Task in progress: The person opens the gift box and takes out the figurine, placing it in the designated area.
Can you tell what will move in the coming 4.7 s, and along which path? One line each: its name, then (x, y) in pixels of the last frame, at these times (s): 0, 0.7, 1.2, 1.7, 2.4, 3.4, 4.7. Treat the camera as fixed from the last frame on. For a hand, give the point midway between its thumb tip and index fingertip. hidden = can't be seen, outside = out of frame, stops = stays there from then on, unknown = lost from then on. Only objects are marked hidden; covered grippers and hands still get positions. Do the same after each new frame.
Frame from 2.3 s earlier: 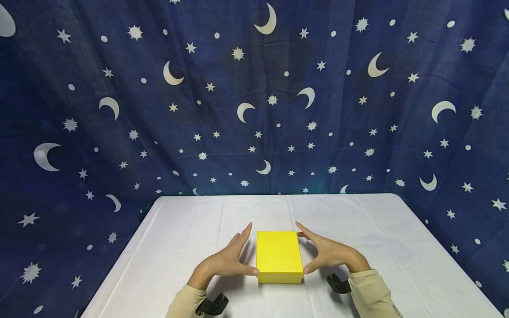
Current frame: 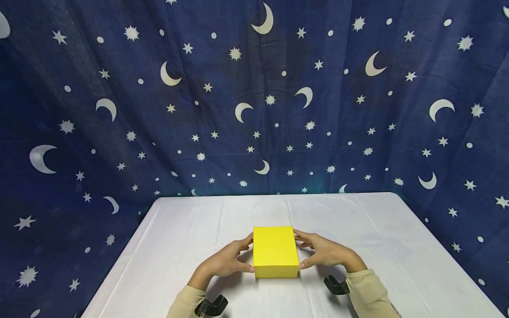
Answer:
yellow square box lid: (275, 246) (276, 244) (276, 241) (276, 237) (275, 228) (271, 222) (252, 222)
left hand: (257, 250) (257, 248) (257, 246) (258, 242) (255, 228) (251, 224) (232, 228)

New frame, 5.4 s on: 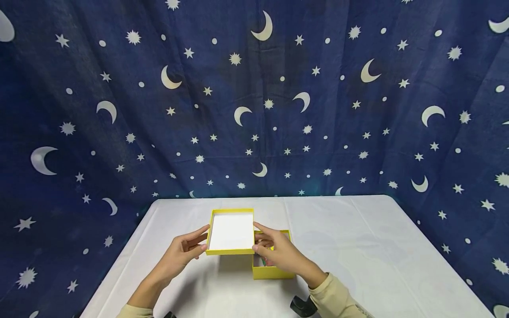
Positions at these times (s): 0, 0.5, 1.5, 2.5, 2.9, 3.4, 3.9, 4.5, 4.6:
yellow square box lid: (231, 231) (218, 236) (205, 249) (207, 263) stops
left hand: (210, 237) (197, 243) (183, 260) (187, 270) (187, 270) (183, 260) (187, 247) (206, 239) (209, 238)
right hand: (254, 235) (241, 241) (224, 257) (227, 277) (227, 278) (224, 267) (232, 257) (248, 247) (251, 244)

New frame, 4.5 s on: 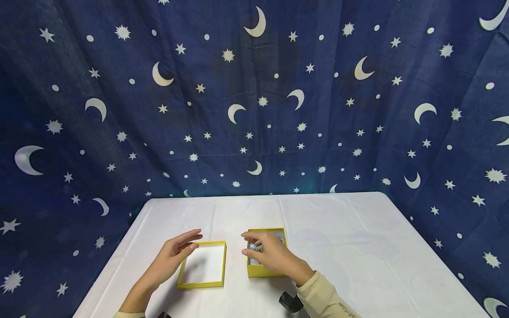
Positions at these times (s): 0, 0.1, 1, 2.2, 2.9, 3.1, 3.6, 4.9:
left hand: (200, 239) (204, 238) (232, 227) (252, 246) (252, 249) stops
right hand: (242, 246) (245, 243) (266, 229) (276, 234) (274, 239) (272, 239) (269, 240) (272, 253)

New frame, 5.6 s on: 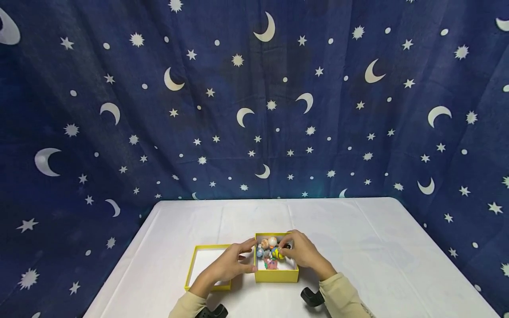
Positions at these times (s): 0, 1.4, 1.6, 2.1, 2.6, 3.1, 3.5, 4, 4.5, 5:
yellow and blue Minion figurine: (278, 253) (295, 222) (296, 221) (302, 216) (300, 216) (299, 217) (304, 217) (309, 220) (311, 222) (312, 225)
right hand: (283, 254) (296, 217) (298, 214) (298, 216) (298, 215) (300, 218) (305, 218) (309, 220) (313, 222) (315, 226)

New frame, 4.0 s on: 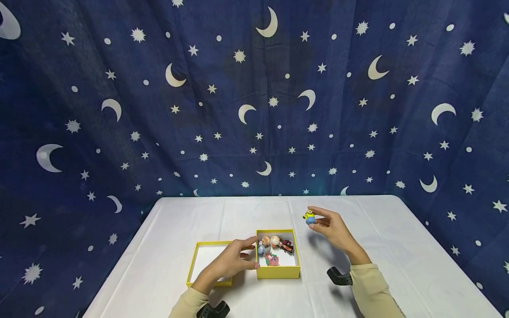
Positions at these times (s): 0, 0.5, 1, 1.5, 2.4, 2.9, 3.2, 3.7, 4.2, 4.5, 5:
yellow and blue Minion figurine: (310, 217) (313, 220) (313, 223) (313, 229) (312, 233) stops
right hand: (311, 217) (314, 220) (316, 224) (314, 229) (313, 234) (313, 235) (312, 235) (315, 228) (309, 223) (300, 226) (287, 232)

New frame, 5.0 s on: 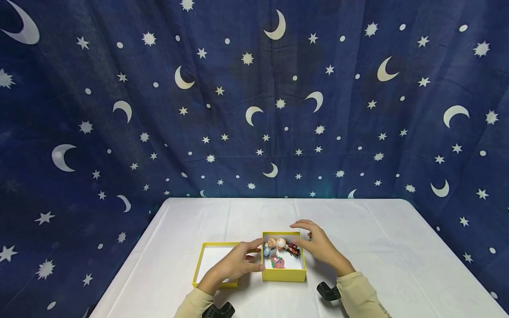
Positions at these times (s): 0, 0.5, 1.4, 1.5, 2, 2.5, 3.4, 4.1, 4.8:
white round-headed figurine: (281, 244) (281, 244) (281, 244) (281, 244) (281, 243) (281, 250) (282, 253) (286, 241) (293, 233)
right hand: (293, 234) (286, 238) (286, 243) (286, 243) (287, 246) (285, 248) (284, 256) (287, 244) (292, 235)

